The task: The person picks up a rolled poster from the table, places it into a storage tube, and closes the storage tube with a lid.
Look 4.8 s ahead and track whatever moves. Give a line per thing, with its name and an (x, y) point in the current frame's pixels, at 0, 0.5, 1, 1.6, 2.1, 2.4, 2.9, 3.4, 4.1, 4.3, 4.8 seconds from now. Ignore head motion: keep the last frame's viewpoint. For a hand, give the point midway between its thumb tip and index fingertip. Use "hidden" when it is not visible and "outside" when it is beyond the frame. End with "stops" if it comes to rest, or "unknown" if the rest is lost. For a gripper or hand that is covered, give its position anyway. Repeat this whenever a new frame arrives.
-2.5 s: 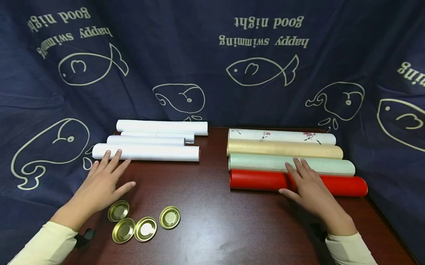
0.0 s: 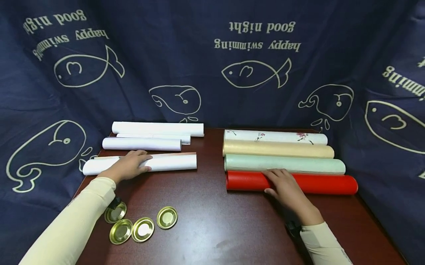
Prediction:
large white rolled poster: (141, 163) (142, 165) (139, 170) (141, 174) (143, 178) (146, 180) (149, 181) (151, 181) (156, 183) (158, 184) (160, 185)
red storage tube: (292, 183) (292, 183) (292, 183) (293, 187) (293, 190) (290, 190) (287, 187) (285, 185) stops
left hand: (155, 163) (155, 168) (154, 169) (156, 174) (158, 179) (159, 181) (162, 183) (164, 183) (172, 186) (174, 186) (179, 186)
right hand: (268, 181) (268, 181) (268, 182) (264, 186) (266, 189) (264, 189) (264, 187) (264, 186) (260, 188) unknown

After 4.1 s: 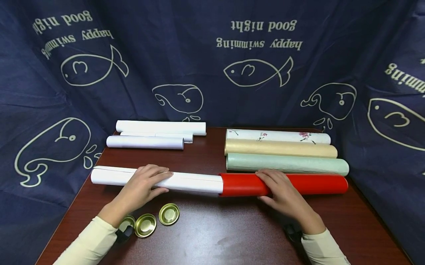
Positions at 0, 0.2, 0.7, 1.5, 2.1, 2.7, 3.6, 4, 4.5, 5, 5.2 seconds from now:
large white rolled poster: (158, 180) (160, 181) (162, 181) (165, 183) (172, 184) (179, 187) (181, 191) (182, 190) (181, 190) (184, 188) (188, 189)
red storage tube: (284, 184) (284, 184) (283, 184) (280, 184) (277, 185) (271, 186) stops
left hand: (174, 183) (176, 183) (181, 183) (188, 185) (197, 186) (206, 189) (203, 192) (182, 191) (172, 190) (178, 190) (184, 190)

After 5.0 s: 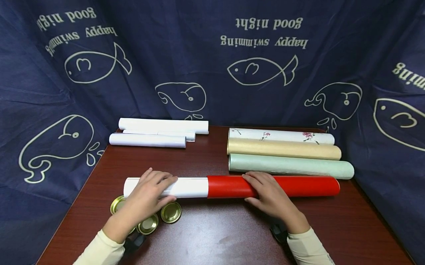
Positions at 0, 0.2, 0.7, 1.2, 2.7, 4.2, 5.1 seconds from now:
large white rolled poster: (187, 187) (190, 188) (196, 187) (199, 188) (195, 189) (204, 187) hidden
left hand: (180, 189) (187, 189) (204, 189) (212, 189) (192, 190) (207, 190) (213, 189)

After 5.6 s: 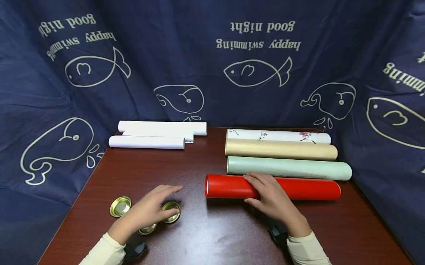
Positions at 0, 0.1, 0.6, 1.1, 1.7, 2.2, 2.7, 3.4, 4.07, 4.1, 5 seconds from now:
red storage tube: (271, 188) (271, 189) (267, 185) (267, 186) (267, 187) (267, 186) (266, 185) (282, 183) (285, 177) stops
gold metal lid: (171, 212) (171, 212) (170, 213) (176, 204) (193, 189) (203, 186) (205, 187) (223, 183) (227, 182) stops
left hand: (184, 200) (182, 204) (180, 218) (185, 206) (202, 190) (212, 187) (212, 189) (202, 191) (185, 184) (185, 183) (160, 154)

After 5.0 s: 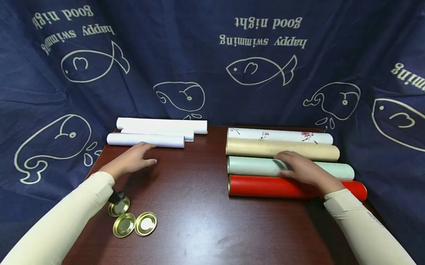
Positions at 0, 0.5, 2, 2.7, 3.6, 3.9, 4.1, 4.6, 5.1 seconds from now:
short lavender-white rolled poster: (145, 140) (145, 140) (141, 147) (145, 139) (147, 154) (151, 159) (154, 162) (162, 174) (165, 178)
mint green storage tube: (290, 169) (290, 168) (289, 165) (289, 157) (297, 187) (292, 185) (291, 184) (282, 183) (281, 181)
left hand: (160, 153) (163, 141) (155, 148) (161, 141) (159, 153) (164, 158) (166, 163) (173, 175) (177, 178)
right hand: (279, 167) (272, 166) (266, 165) (267, 156) (274, 182) (271, 181) (269, 181) (260, 182) (259, 181)

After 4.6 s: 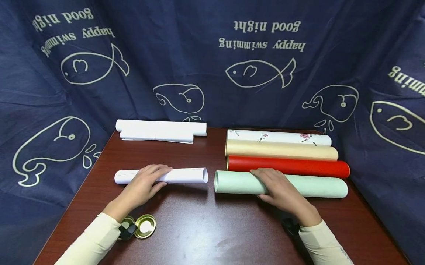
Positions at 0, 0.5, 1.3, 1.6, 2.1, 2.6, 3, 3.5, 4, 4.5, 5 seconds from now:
short lavender-white rolled poster: (161, 176) (165, 179) (174, 182) (173, 182) (179, 183) (186, 188) (187, 190) (184, 191) (188, 190) (195, 192) (201, 192)
mint green storage tube: (281, 185) (280, 183) (277, 185) (277, 185) (274, 185) (273, 186) (273, 187) stops
left hand: (173, 177) (176, 180) (187, 183) (191, 184) (203, 185) (212, 186) (200, 191) (169, 192) (176, 192) (194, 194) (209, 193)
right hand: (259, 184) (258, 183) (254, 186) (255, 187) (252, 187) (249, 188) unknown

